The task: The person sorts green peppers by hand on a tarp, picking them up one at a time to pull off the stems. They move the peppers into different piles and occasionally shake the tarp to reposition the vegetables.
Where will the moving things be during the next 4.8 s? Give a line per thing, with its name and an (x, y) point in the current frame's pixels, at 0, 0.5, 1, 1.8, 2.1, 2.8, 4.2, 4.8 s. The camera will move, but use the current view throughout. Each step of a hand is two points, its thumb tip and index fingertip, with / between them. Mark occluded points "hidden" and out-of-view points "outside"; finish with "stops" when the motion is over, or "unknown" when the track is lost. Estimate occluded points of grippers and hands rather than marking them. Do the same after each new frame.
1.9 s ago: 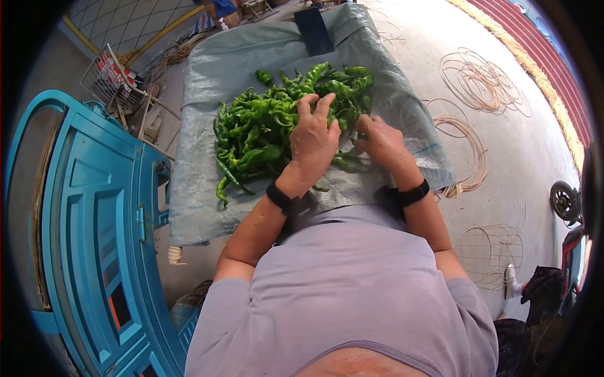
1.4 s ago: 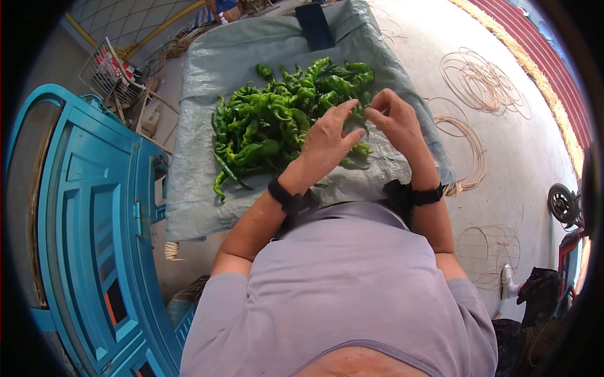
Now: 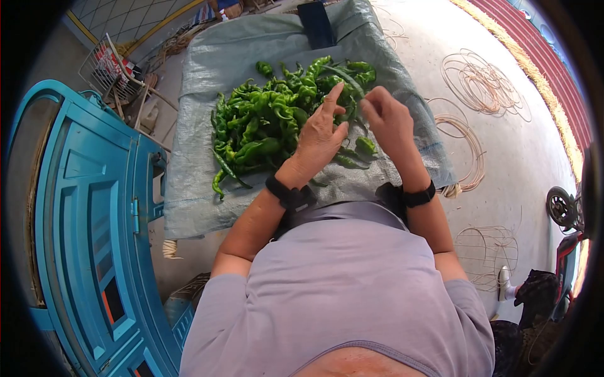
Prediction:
long thin dark green pepper: (345, 78) (302, 96) hidden hidden hidden hidden hidden hidden
wrinkled light green pepper: hidden hidden hidden hidden hidden hidden (345, 101) (353, 91)
left hand: (344, 121)/(343, 91) (330, 123)/(337, 100) (334, 121)/(331, 87) (333, 117)/(324, 100) (337, 125)/(332, 104) (350, 135)/(349, 110) (274, 95)/(271, 78) (303, 105)/(307, 93)
right hand: (365, 100)/(368, 103) (353, 120)/(359, 107) (371, 100)/(371, 91) (366, 109)/(364, 97) (368, 107)/(367, 99) (357, 120)/(355, 116) (366, 89)/(354, 71) (370, 89)/(362, 78)

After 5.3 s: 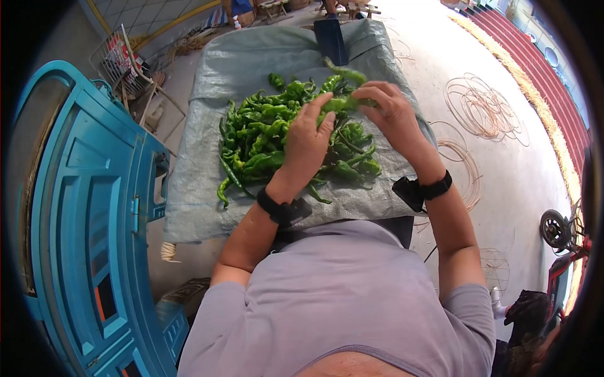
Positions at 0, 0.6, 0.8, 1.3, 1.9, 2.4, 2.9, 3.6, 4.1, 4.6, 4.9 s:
curved light green pepper: (348, 74) (348, 119) hidden hidden hidden hidden hidden hidden hidden hidden hidden
slender green pepper: hidden hidden hidden (351, 92) (377, 82) (366, 113) hidden hidden hidden hidden hidden
short stubby green pepper: hidden hidden hidden hidden (388, 100) (373, 134) (393, 131) (392, 138) (390, 139) (384, 127) (384, 127)
left hand: (335, 114)/(328, 94) (352, 131)/(346, 98) (339, 121)/(352, 97) (342, 157)/(354, 127) (346, 155)/(353, 128) (343, 101)/(346, 100) (340, 103)/(346, 90) (342, 109)/(353, 96) (340, 117)/(352, 103) (334, 113)/(351, 92) (346, 105)/(365, 88)
right hand: (362, 111)/(358, 97) (365, 106)/(348, 104) (377, 101)/(373, 98) (355, 106)/(350, 92) (387, 92)/(386, 83) (376, 123)/(367, 116) (392, 131)/(388, 119) (389, 138)/(385, 127) (388, 139)/(384, 129) (386, 127)/(385, 113) (384, 136)/(383, 128)

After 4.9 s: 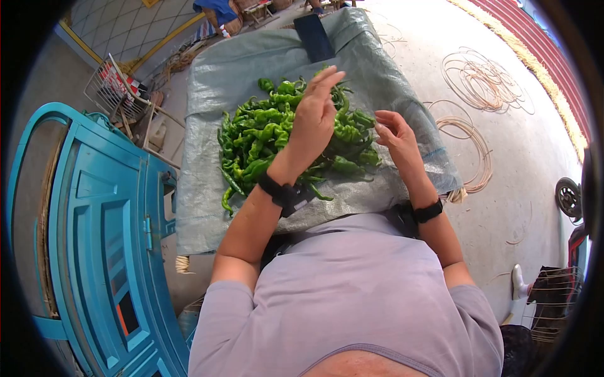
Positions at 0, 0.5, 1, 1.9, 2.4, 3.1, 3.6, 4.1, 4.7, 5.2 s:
small green pepper: hidden hidden hidden (374, 123) (361, 88) (360, 107) hidden hidden hidden hidden
left hand: (330, 100)/(345, 79) (309, 107)/(306, 91) (304, 115)/(293, 101) stops
right hand: (376, 124)/(374, 116) (367, 146)/(370, 140) (378, 119)/(374, 122) (377, 134)/(375, 117) (368, 98)/(365, 80) (369, 120)/(361, 95) (360, 139)/(350, 127) (364, 131)/(353, 117) (350, 149)/(348, 136) (351, 138)/(350, 131)

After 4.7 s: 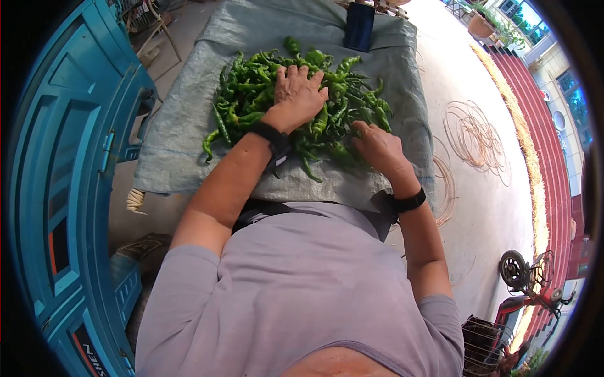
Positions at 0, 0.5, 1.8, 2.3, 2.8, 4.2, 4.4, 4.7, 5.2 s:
long pointed green pepper: hidden hidden hidden hidden hidden (353, 166) (354, 165) (365, 154) (366, 158)
left hand: (323, 90)/(318, 72) (323, 90)/(317, 73) (370, 155)/(381, 134) (377, 135)/(368, 130) (344, 154)/(354, 140) (344, 143)/(355, 148) (347, 142)/(357, 147) (360, 133)/(373, 134) (366, 139)/(382, 142)
right hand: (354, 141)/(356, 128) (362, 132)/(363, 124) (383, 147)/(385, 139) (392, 145)/(387, 140) (387, 148)/(383, 143) (386, 150)/(381, 145) (387, 150)/(382, 145) (385, 148)/(378, 145) (383, 148)/(375, 144)

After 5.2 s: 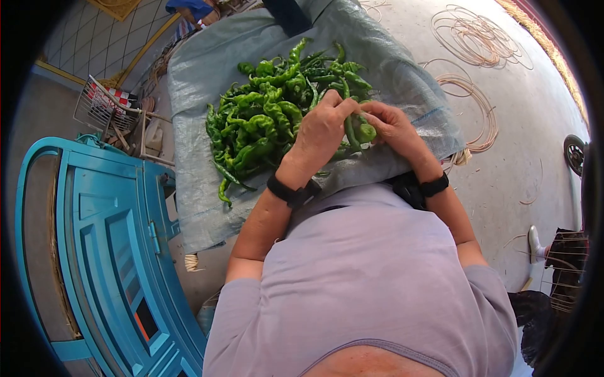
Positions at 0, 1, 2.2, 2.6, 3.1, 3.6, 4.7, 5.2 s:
long pointed green pepper: (351, 132) (350, 125) (354, 98) (349, 104) hidden hidden hidden hidden
thick green pepper: hidden (343, 152) (343, 152) (344, 150) (345, 128) (347, 106) (359, 91) (359, 91)
left hand: (339, 115)/(354, 108) (334, 112)/(345, 101) (349, 120)/(348, 99) (334, 158)/(336, 140) (349, 139)/(344, 121) (351, 113)/(337, 108) (340, 145)/(340, 135) (336, 150)/(342, 141)
right hand: (362, 112)/(355, 112) (365, 109)/(360, 116) (366, 110)/(369, 101) (374, 100)/(373, 100) (358, 121)/(357, 118) (354, 130)/(361, 130) (368, 108)/(367, 117) (373, 103)/(370, 112)

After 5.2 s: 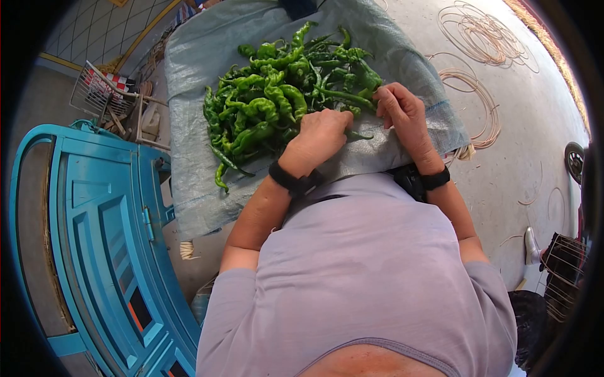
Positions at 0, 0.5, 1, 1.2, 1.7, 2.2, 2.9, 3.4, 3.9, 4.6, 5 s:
slim dark green pepper: (356, 136) (358, 131) (359, 102) (367, 70) hidden hidden hidden hidden hidden hidden hidden
long curved green pepper: hidden hidden hidden hidden (358, 107) (372, 122) (373, 106) (373, 106) hidden hidden hidden
dark green pepper: hidden hidden hidden hidden hidden hidden hidden hidden (329, 54) (320, 47) (291, 39)
left hand: (339, 137)/(345, 127) (343, 130)/(348, 124) (350, 107)/(350, 96) (342, 101)/(339, 89) (335, 109)/(335, 100) (351, 117)/(362, 107) (319, 60)/(326, 47) (320, 70)/(323, 64) (322, 73)/(330, 66) (324, 58)/(319, 48) (304, 45)/(302, 32)
right hand: (380, 90)/(376, 100) (380, 91)/(376, 100) (367, 104)/(374, 114) (389, 86)/(384, 100) (393, 83)/(378, 93) (399, 82)/(382, 93) (397, 81)/(384, 92) (391, 87)/(382, 96) (382, 66)/(373, 80) (337, 43)/(347, 50) (359, 23)/(368, 34)

